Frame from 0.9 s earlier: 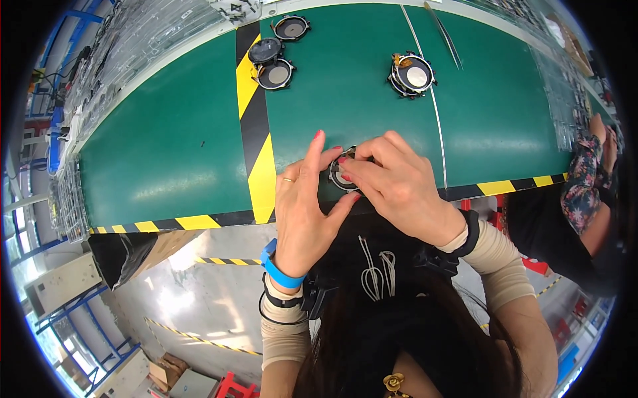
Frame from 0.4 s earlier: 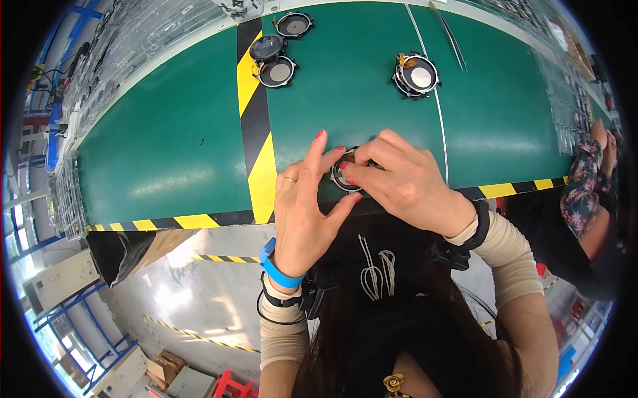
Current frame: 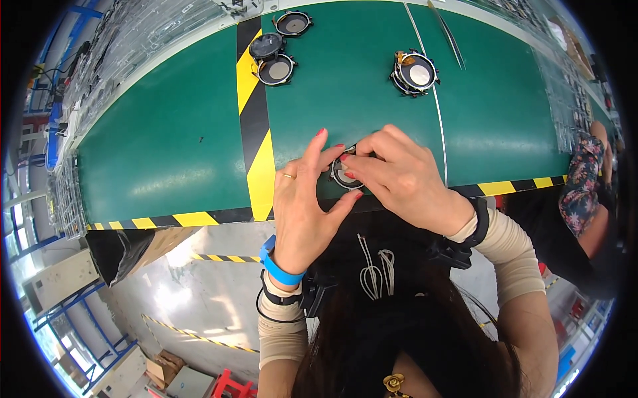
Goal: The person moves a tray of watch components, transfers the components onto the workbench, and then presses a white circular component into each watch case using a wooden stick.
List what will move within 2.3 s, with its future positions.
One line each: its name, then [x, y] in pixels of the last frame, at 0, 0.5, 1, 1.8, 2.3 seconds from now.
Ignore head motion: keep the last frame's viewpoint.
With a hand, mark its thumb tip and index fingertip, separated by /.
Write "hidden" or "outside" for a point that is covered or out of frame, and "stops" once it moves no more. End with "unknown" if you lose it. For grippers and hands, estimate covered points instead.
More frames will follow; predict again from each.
left hand: [348, 193]/[324, 131] [349, 194]/[328, 134] [351, 196]/[330, 140] [348, 199]/[330, 149] [347, 200]/[333, 156]
right hand: [361, 173]/[353, 164] [363, 180]/[357, 174] [361, 178]/[354, 171] [362, 179]/[351, 174] [363, 184]/[351, 179]

